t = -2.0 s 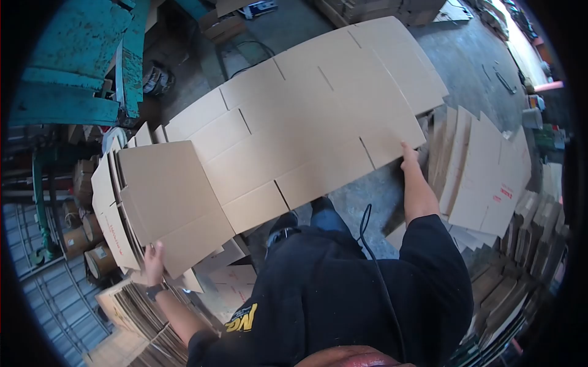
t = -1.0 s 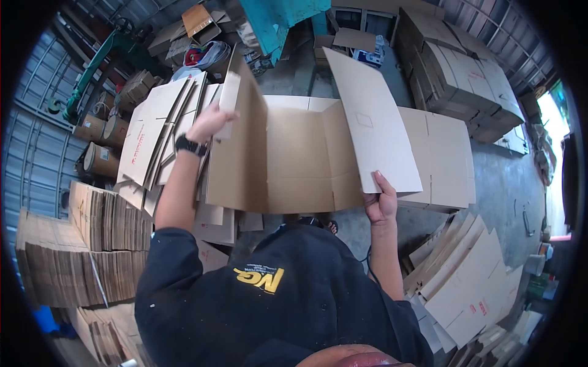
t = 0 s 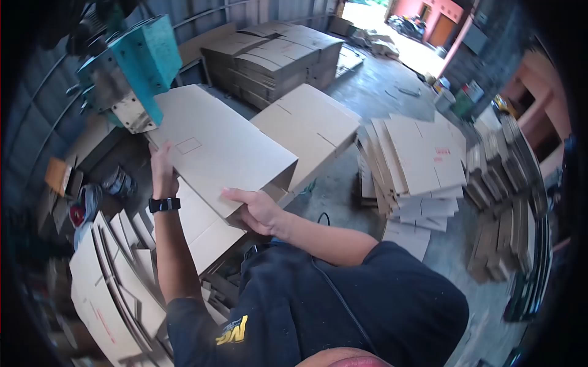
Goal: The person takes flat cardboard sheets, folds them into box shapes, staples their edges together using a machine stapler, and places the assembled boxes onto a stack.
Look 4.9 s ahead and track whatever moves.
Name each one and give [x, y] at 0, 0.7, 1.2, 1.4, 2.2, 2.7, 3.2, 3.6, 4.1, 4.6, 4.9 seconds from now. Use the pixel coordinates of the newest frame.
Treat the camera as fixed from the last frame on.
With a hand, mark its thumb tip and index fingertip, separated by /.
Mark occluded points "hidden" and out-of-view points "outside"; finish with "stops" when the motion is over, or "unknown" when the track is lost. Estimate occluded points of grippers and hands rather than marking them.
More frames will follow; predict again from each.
brown cardboard box blank: [221, 151] [227, 150] [229, 155] [228, 150] [228, 138] [231, 150] [227, 146] [217, 151] [222, 142] [211, 135] [206, 132]
left hand: [169, 141]/[167, 131] [165, 146]/[162, 140] [160, 153]/[165, 149] [166, 144]/[160, 140] [167, 146]/[154, 149] [164, 145]/[160, 139] [166, 141]/[158, 142] unknown
right hand: [233, 184]/[226, 180] [225, 197]/[218, 197] [229, 204]/[224, 205] [231, 201]/[226, 201] unknown

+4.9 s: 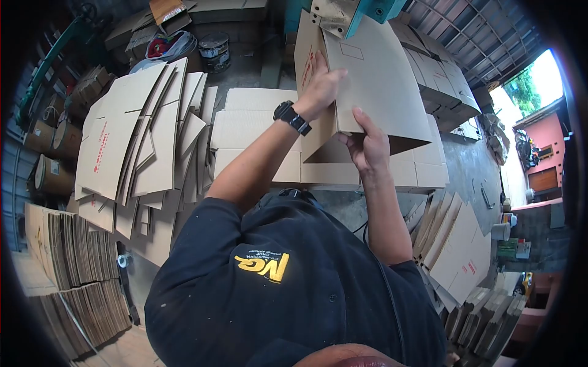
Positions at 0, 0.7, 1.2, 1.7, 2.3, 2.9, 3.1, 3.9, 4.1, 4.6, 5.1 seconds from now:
brown cardboard box blank: [363, 81] [358, 66] [359, 62] [359, 129] [429, 192] [482, 245] [464, 246] stops
brown cardboard box blank: [322, 170] [322, 170] [322, 170] [322, 170] [322, 170] [322, 170] [322, 170] [276, 104] [351, 92] [460, 131] [370, 147]
left hand: [344, 72]/[323, 55] [342, 64]/[318, 44] [341, 58]/[326, 44] [282, 47]/[277, 46] [479, 100]/[490, 125] [353, 176]/[352, 180] [272, 172]/[272, 174] [222, 156]/[221, 162] [235, 149]/[234, 145] [205, 127]/[199, 133] [243, 122]/[228, 108]
right hand: [358, 111]/[351, 106] [354, 82]/[345, 78] [353, 77]/[344, 73] [433, 177]/[422, 165] [449, 295]/[445, 286] [467, 281]/[460, 277] [433, 269]/[428, 272] [383, 262]/[381, 263] [381, 254]/[378, 257] [413, 204]/[414, 215] [414, 200]/[410, 199]

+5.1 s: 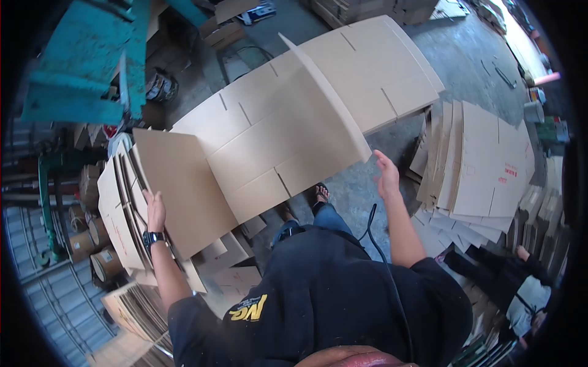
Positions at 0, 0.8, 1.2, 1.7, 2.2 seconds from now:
brown cardboard box blank: [257, 151] [179, 222] [154, 209] [159, 198] [180, 193]
left hand: [158, 197]/[145, 192] [138, 165]/[137, 153] [127, 150]/[134, 128] [129, 141]/[128, 126] [128, 146]/[131, 124]
right hand: [379, 157]/[377, 154] [252, 194]/[244, 178] [193, 214]/[191, 203] [175, 245]/[173, 230] [182, 246]/[180, 232]

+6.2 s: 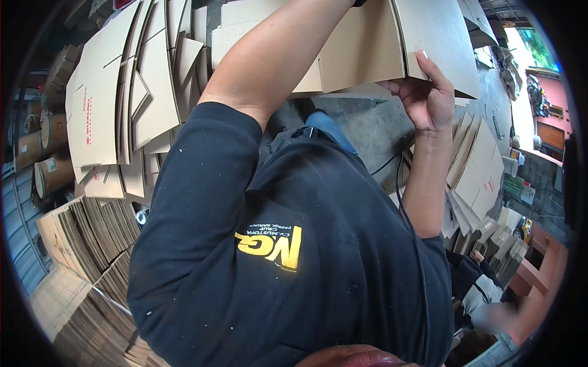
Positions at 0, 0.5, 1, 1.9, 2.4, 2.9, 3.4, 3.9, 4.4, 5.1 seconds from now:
brown cardboard box blank: hidden hidden hidden [404, 15] [406, 12] [402, 14] [405, 15] [403, 13] [398, 1] outside

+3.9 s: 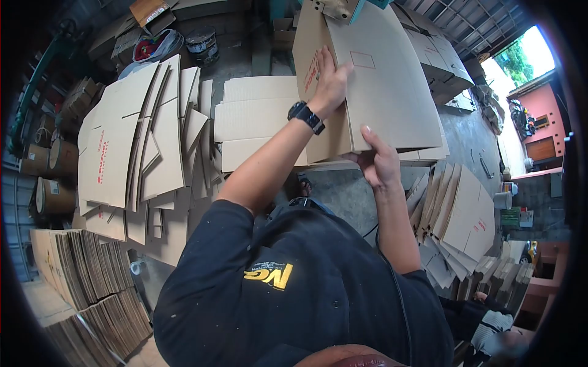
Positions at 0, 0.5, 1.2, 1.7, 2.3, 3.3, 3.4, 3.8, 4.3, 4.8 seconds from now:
brown cardboard box blank: [366, 87] [361, 78] [362, 63] [357, 50] [355, 89] [497, 199] [504, 203] [471, 212] stops
brown cardboard box blank: [262, 115] [262, 115] [262, 115] [262, 115] [262, 115] [262, 115] [262, 115] [262, 115] [310, 120] [343, 112]
left hand: [350, 64]/[325, 48] [350, 66]/[323, 49] [351, 62]/[326, 45] [347, 48]/[326, 33] [310, 50]/[304, 49] [493, 115]/[493, 113] [447, 133]/[448, 135] [278, 169]/[278, 170] [236, 159]/[225, 165] [243, 139]/[240, 138]
right hand: [366, 128]/[357, 121] [364, 115]/[357, 107] [362, 89]/[354, 86] [355, 68]/[348, 66] [399, 125]/[388, 117] [487, 261]/[487, 255] [491, 255]/[490, 251] [425, 245]/[420, 249] [403, 240]/[401, 242] [386, 229]/[383, 231]

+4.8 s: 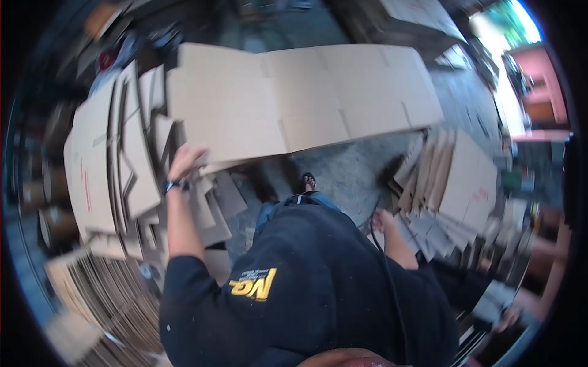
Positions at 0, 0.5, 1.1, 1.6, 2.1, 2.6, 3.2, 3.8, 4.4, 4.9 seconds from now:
brown cardboard box blank: [303, 101] [443, 88] [394, 104] [459, 158] [411, 93] [340, 89] [312, 97] [331, 108] [321, 95] [319, 93]
left hand: [202, 149]/[201, 146] [158, 161]/[163, 156] [229, 126]/[205, 121] [251, 88]/[241, 72] [302, 17]/[287, 11] [287, 36]/[273, 14] [281, 17]/[252, 9] [280, 16]/[270, 7] [278, 19]/[252, 8] [279, 18]/[256, 6]
right hand: [376, 208]/[373, 211] [407, 145]/[411, 153] [403, 144]/[395, 145] [407, 119]/[398, 111] [407, 119]/[394, 106] [380, 134]/[371, 123] [329, 146]/[315, 132] [327, 155]/[321, 138] [325, 160]/[323, 134] [326, 155]/[322, 132]

